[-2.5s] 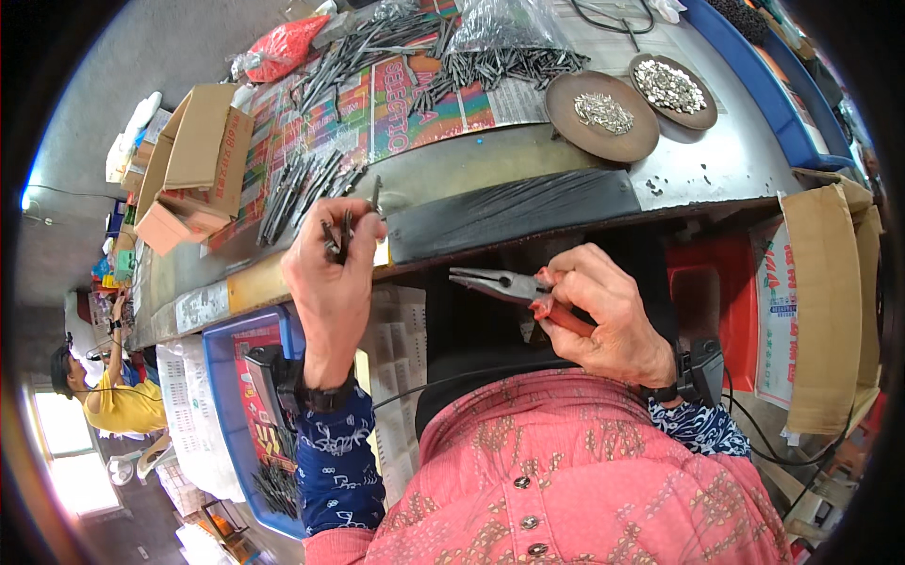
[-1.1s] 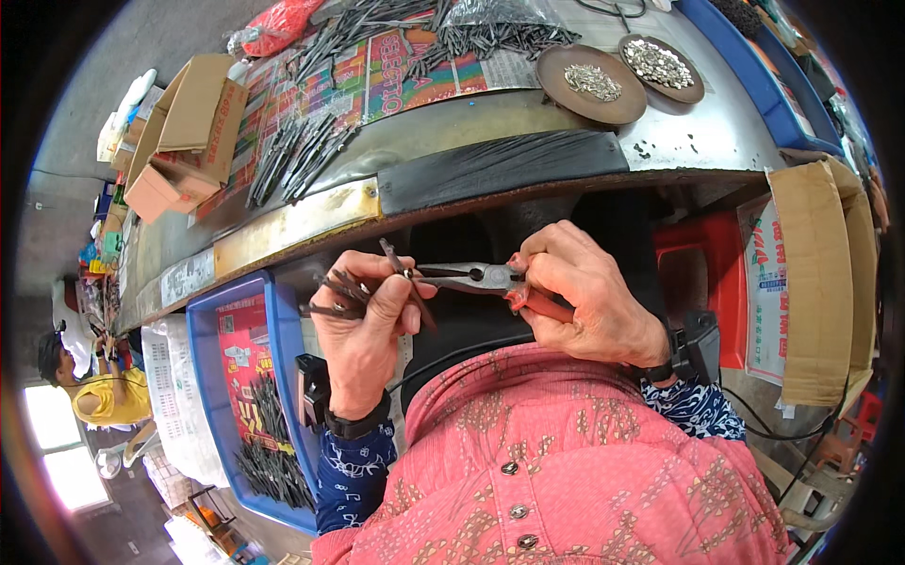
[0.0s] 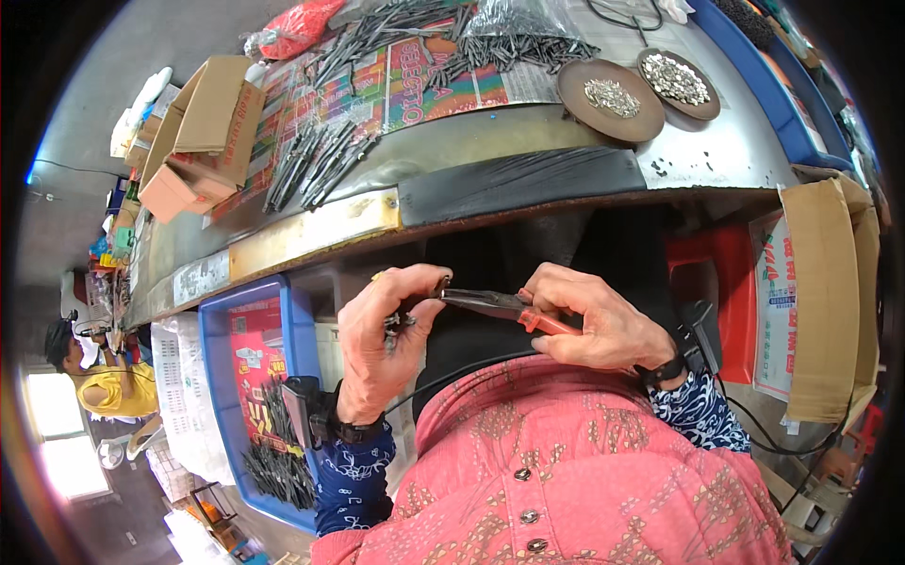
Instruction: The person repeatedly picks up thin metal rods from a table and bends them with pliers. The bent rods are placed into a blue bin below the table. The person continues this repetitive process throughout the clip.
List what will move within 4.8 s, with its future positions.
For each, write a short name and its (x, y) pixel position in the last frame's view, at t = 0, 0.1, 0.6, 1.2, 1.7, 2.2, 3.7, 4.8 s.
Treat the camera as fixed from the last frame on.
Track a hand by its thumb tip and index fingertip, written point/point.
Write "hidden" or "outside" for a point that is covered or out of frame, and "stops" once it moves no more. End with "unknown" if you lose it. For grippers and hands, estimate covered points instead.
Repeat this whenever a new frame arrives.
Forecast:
red-handled needle-nose pliers: (513, 308) (516, 289) (522, 279) (522, 279) (527, 274) (519, 290) (523, 298) (523, 282)
bunch of thin dark metal rods: (394, 325) (394, 290) (327, 176) (352, 179) (339, 183) (353, 291) (372, 297) (325, 207)
left hand: (440, 301)/(436, 276) (417, 276)/(420, 243) (333, 175)/(334, 155) (354, 180)/(357, 158) (350, 180)/(347, 158) (409, 278)/(417, 271) (433, 295)/(432, 284) (348, 183)/(337, 185)
right hand: (546, 341)/(552, 324) (542, 322)/(549, 306) (546, 305)/(556, 291) (544, 301)/(551, 289) (545, 299)/(550, 287) (553, 306)/(558, 292) (548, 310)/(551, 302) (552, 312)/(556, 296)

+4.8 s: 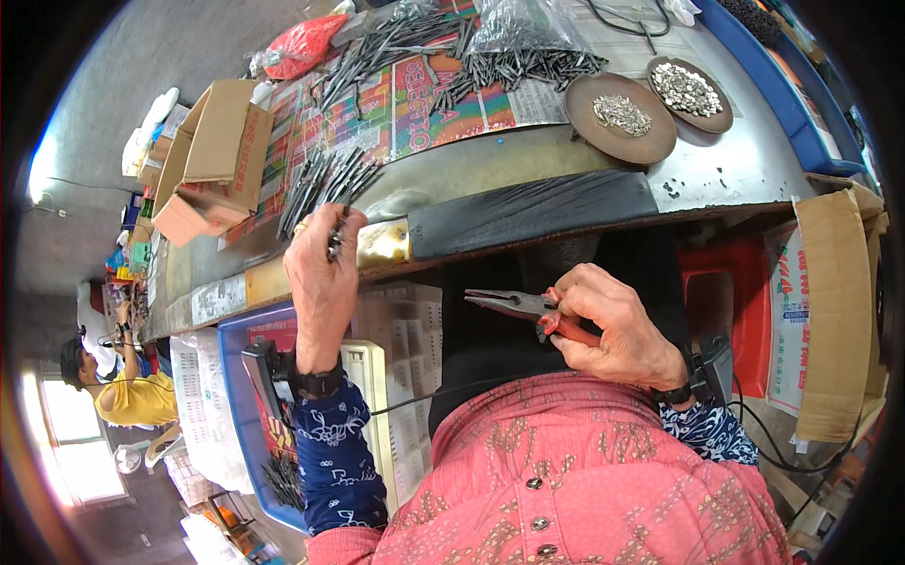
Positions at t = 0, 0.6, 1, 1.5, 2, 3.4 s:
bunch of thin dark metal rods: (337, 237) (350, 194) (360, 197) (358, 284) (363, 321) (382, 327)
thin dark metal rod: hidden hidden hidden (425, 282) (439, 335) (452, 344)
left hand: (358, 213)/(348, 214) (347, 205)/(344, 177) (347, 214)/(347, 184) (415, 267)/(419, 255) (419, 314)/(427, 304) (437, 325)/(436, 316)
right hand: (563, 336)/(567, 322) (556, 326)/(561, 314) (556, 330)/(558, 317) (559, 317)/(564, 305) (560, 334)/(565, 325) (559, 338)/(564, 330)

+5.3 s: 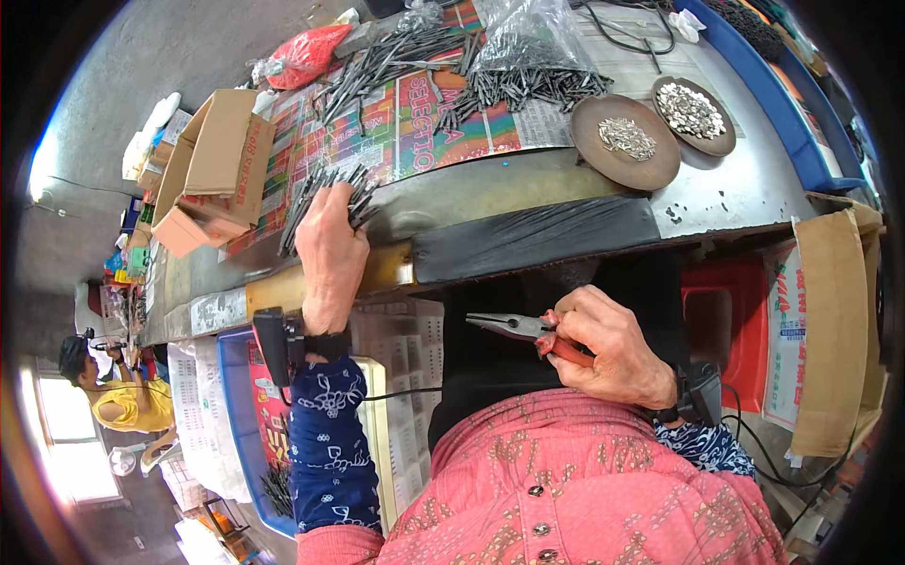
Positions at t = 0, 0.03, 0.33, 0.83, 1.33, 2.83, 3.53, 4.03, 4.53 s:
red-handled needle-nose pliers: (534, 329) (534, 328) (542, 319) (535, 340) (536, 356) (533, 338) (528, 332) (528, 332) (539, 319)
bunch of thin dark metal rods: (359, 206) (357, 206) (354, 294) (366, 341) (405, 387) (395, 341) (336, 208) (353, 205) (359, 304)
thin dark metal rod: hidden hidden (419, 283) (443, 359) (456, 347) hidden hidden hidden hidden
left hand: (353, 217)/(352, 194) (354, 219)/(351, 196) (411, 279)/(412, 269) (431, 339)/(438, 327) (457, 354)/(450, 344) (427, 325)/(419, 308) (340, 210)/(328, 194) (347, 219)/(339, 195) (420, 291)/(420, 278)
right hand: (553, 346)/(558, 340) (554, 345)/(560, 339) (565, 337)/(569, 326) (563, 356)/(570, 349) (564, 384)/(567, 369) (559, 362)/(558, 353) (550, 351)/(553, 335) (550, 351)/(552, 338) (561, 337)/(567, 326)

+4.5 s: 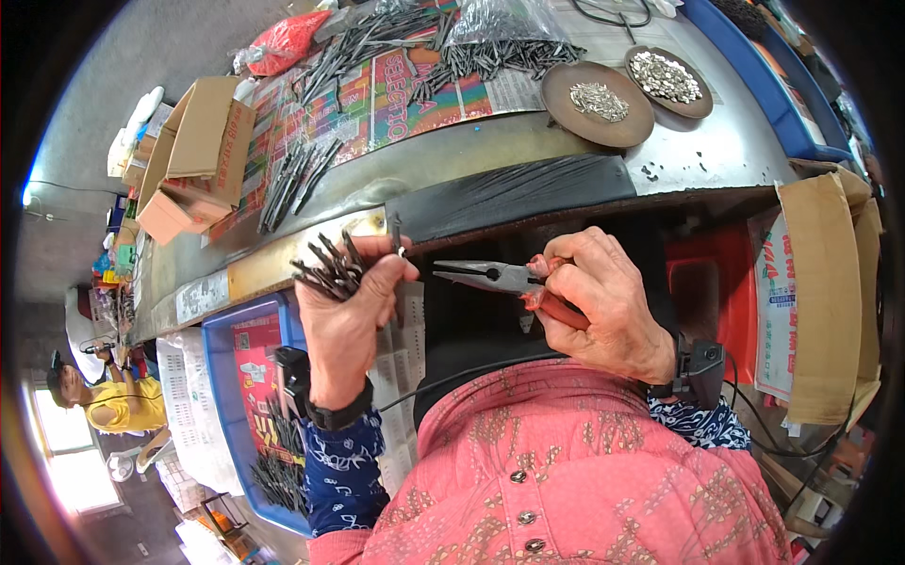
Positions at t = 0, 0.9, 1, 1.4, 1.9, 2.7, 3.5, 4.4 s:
red-handled needle-nose pliers: (516, 280) (513, 311) (512, 320) (508, 304) (513, 316) (506, 302) (506, 295) (506, 304)
bunch of thin dark metal rods: (334, 270) (365, 319) (382, 348) (349, 313) (360, 322) (326, 268) (320, 169) (321, 178)
thin dark metal rod: (397, 268) (434, 325) (431, 309) (416, 316) (430, 337) hidden hidden hidden
left hand: (394, 254)/(394, 242) (430, 317)/(423, 299) (434, 315)/(426, 303) (400, 301)/(405, 294) (424, 324)/(418, 307) (352, 250)/(352, 247) (320, 175)/(308, 161) (339, 174)/(334, 165)
right hand: (540, 299)/(545, 285) (535, 332)/(537, 319) (538, 348)/(537, 331) (528, 319)/(529, 306) (538, 330)/(540, 322) (534, 328)/(533, 315) (529, 316)/(529, 300) (532, 323)/(527, 311)

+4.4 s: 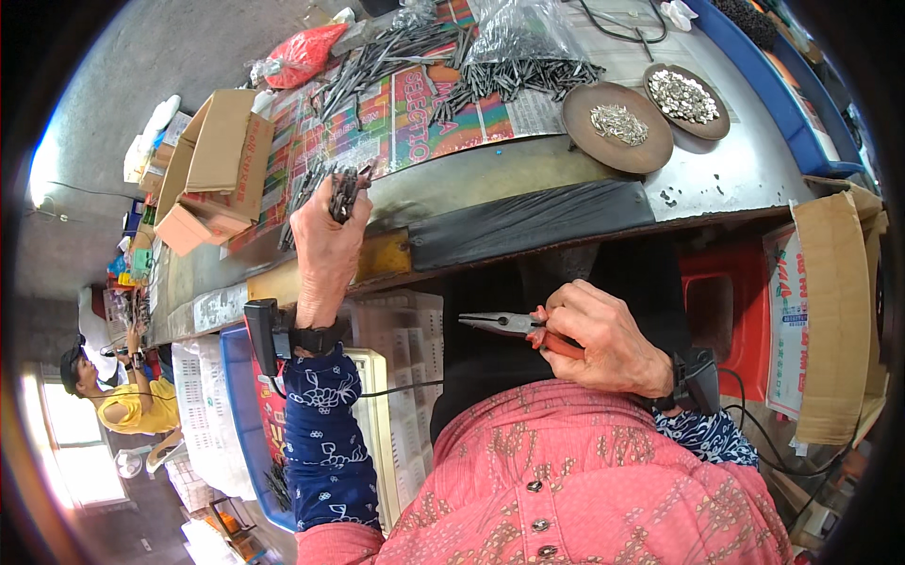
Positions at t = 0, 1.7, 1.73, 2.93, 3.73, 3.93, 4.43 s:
red-handled needle-nose pliers: (525, 325) (526, 336) (526, 336) (526, 337) (526, 354) (536, 334) (521, 331)
bunch of thin dark metal rods: (342, 196) (369, 343) (369, 343) (373, 348) (411, 381) (405, 376) (278, 407)
thin dark metal rod: (365, 179) (440, 353) (440, 353) (443, 355) (455, 338) hidden hidden
left hand: (360, 193)/(355, 183) (423, 336)/(431, 330) (424, 336)/(432, 330) (424, 339)/(430, 333) (449, 354)/(445, 340) (417, 362)/(414, 340) (286, 401)/(280, 404)
right hand: (550, 344)/(546, 333) (555, 348)/(562, 343) (555, 347)/(562, 343) (548, 348)/(550, 338) (560, 388)/(559, 364) (566, 370)/(565, 352) (555, 359)/(552, 343)

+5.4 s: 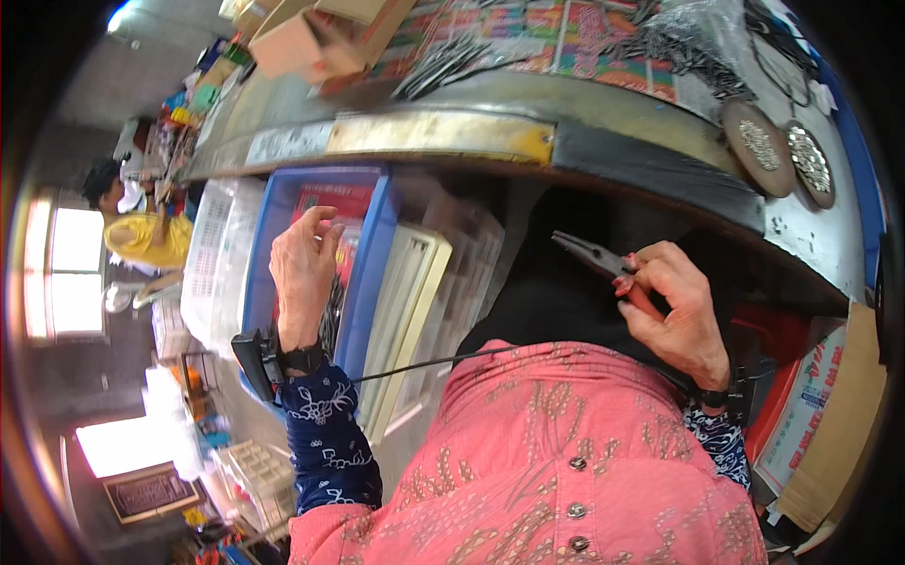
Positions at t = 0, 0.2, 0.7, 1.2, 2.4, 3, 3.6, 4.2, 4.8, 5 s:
red-handled needle-nose pliers: (611, 264) (618, 261) (619, 259) (620, 262) (631, 266) (610, 287) (619, 278) (605, 289) (620, 265) (619, 261)
thin dark metal rod: hidden hidden hidden hidden (549, 246) (551, 239) (541, 262) (549, 238) (431, 71) (439, 65)
left hand: (339, 229)/(332, 213) (383, 158)/(379, 150) (476, 69)/(477, 58) (486, 69)/(481, 63) (546, 212)/(548, 214) (547, 240)/(546, 228) (539, 230)/(539, 233) (550, 251)/(545, 232) (442, 76)/(436, 62) (441, 73)/(435, 61)
right hand: (629, 305)/(636, 288) (630, 299)/(640, 283) (631, 297)/(646, 284) (630, 297)/(642, 283) (646, 294)/(662, 285) (626, 332)/(633, 311) (634, 299)/(646, 289) (623, 334)/(632, 318) (629, 304)/(641, 287) (628, 301)/(640, 284)

